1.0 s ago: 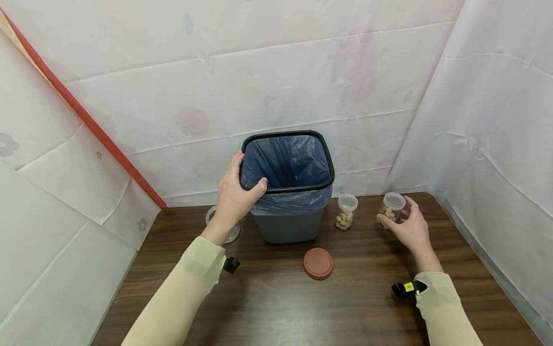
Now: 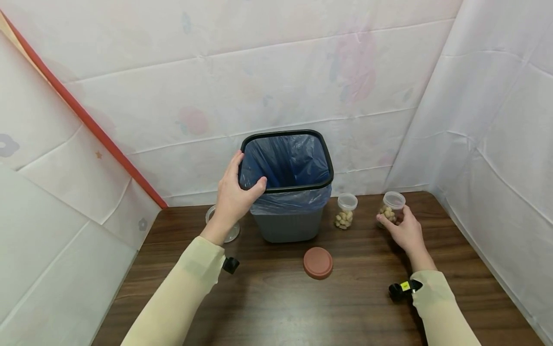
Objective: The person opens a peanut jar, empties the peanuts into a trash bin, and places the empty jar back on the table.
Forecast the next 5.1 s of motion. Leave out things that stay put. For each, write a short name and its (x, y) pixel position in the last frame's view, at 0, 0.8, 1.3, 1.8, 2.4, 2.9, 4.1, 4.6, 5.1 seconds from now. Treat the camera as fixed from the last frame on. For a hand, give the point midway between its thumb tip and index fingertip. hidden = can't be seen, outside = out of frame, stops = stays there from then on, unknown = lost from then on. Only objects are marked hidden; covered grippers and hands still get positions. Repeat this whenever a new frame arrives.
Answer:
clear plastic jar of peanuts: (391, 209) (392, 207) (393, 207) (391, 208) (366, 230) (345, 251) (324, 269) (319, 269) (316, 271)
right hand: (381, 210) (383, 209) (382, 209) (379, 211) (356, 234) (333, 253) (313, 271) (310, 273) (307, 276)

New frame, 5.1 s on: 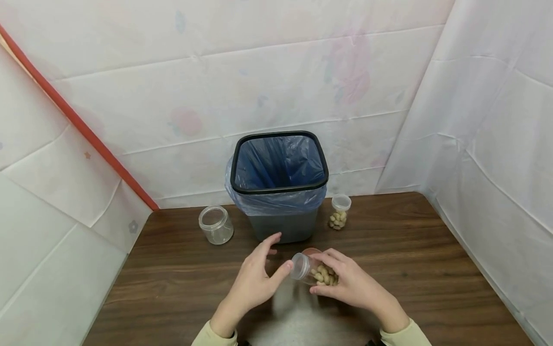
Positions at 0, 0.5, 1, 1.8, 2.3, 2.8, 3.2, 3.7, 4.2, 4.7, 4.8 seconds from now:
left hand: (279, 248) (292, 267) (293, 270) (286, 275) (283, 276) (283, 275) (283, 274) (283, 269) stops

